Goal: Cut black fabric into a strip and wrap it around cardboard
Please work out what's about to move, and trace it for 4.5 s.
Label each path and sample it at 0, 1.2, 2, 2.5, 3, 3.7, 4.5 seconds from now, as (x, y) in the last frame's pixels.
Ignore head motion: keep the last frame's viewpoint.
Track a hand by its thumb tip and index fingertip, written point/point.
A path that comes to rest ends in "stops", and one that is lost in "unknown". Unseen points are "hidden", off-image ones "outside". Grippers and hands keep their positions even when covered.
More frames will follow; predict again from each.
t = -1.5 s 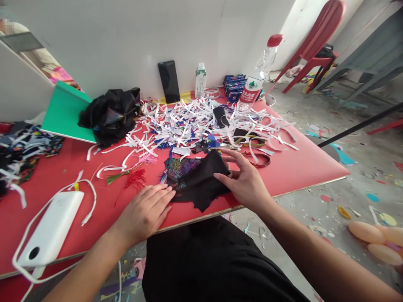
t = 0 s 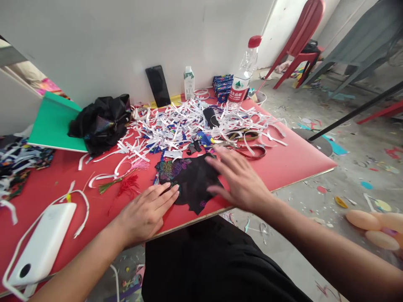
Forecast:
black fabric piece: (191, 180) (194, 170) (189, 170) (188, 169) (180, 170) (190, 175) (178, 164)
left hand: (157, 210)/(178, 194) (200, 189)/(200, 187) (217, 216)/(229, 182) (214, 214)/(227, 184) (198, 182)/(200, 170) (169, 221)/(175, 209) (169, 140)/(175, 143)

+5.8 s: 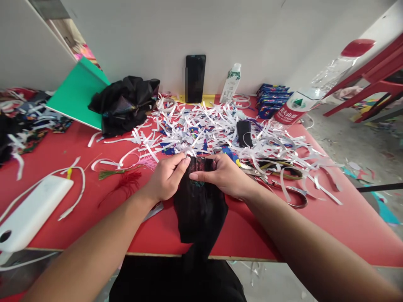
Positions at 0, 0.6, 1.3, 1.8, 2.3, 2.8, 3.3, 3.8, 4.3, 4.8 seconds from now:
black fabric piece: (199, 206) (202, 207) (193, 208) (195, 206) (195, 206) (197, 207) (201, 213) (195, 206) (196, 190) (197, 192)
left hand: (191, 158)/(179, 174) (189, 161)/(178, 174) (183, 152)/(170, 171) (187, 152)/(175, 170) (190, 152)/(180, 169) (189, 154)/(182, 171) (195, 162)/(188, 173) (189, 154)/(185, 170) (193, 157)/(195, 155) (194, 160)/(196, 157)
right hand: (188, 181)/(189, 170) (186, 177)/(192, 175) (189, 163)/(196, 163) (194, 160)/(198, 164) (196, 163)/(195, 169) (195, 158)/(197, 163) (195, 158)/(199, 165) (188, 163)/(193, 157) (192, 164)/(197, 159) (193, 165)/(197, 161)

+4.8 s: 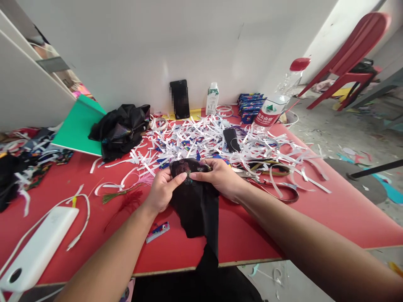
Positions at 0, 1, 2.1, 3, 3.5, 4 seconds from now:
black fabric piece: (195, 201) (193, 218) (182, 159) (191, 170) (195, 181) (185, 163)
right hand: (187, 177)/(192, 172) (187, 174)/(195, 177) (206, 144)/(212, 148) (190, 167)/(190, 162) (196, 167)/(201, 168) (204, 152)/(203, 148)

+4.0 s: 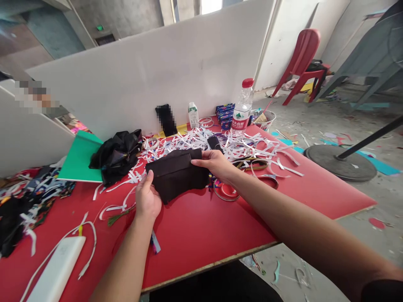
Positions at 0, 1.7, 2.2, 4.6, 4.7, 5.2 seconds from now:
black fabric piece: (178, 174) (184, 173) (178, 169) (197, 177) (197, 172) (190, 176)
red-handled scissors: (251, 169) (245, 164) (250, 133) (225, 151) (223, 149) (232, 165)
left hand: (154, 169)/(156, 169) (184, 192)/(189, 186) (182, 187)/(181, 173) (197, 195)/(183, 167) (204, 197)/(188, 167) (178, 175)/(175, 181)
right hand: (190, 162)/(190, 159) (267, 168)/(246, 160) (263, 140)/(253, 142) (199, 167)/(218, 163) (198, 164)/(217, 162) (214, 170)/(219, 172)

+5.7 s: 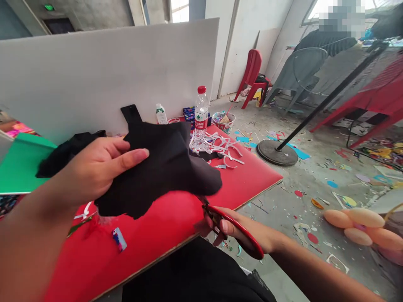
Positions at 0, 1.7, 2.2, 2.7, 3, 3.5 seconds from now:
black fabric piece: (161, 166) hidden (153, 186) (129, 167) (150, 187) (166, 182)
red-handled scissors: (217, 220) (208, 222) (184, 223) (179, 164) (186, 155) (191, 171)
right hand: (219, 225)/(209, 232) (214, 222)/(212, 244) (172, 243)/(183, 243) (141, 191)/(168, 179) (158, 180)/(176, 178) (174, 182)/(174, 184)

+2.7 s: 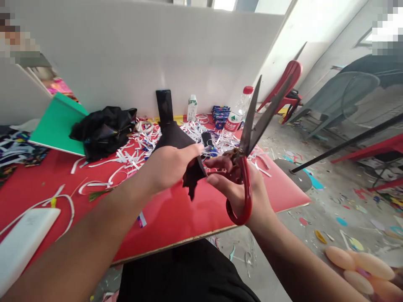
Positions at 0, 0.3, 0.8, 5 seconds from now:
black fabric piece: (179, 147) (194, 173) (198, 172) (181, 190)
red-handled scissors: (242, 156) (240, 149) (228, 168) (237, 216)
left hand: (201, 145)/(184, 168) (222, 141)/(204, 166) (186, 173)/(190, 175) (167, 202)/(168, 191)
right hand: (196, 174)/(215, 169) (203, 168)/(219, 170) (213, 173)/(204, 176) (229, 236)/(209, 229)

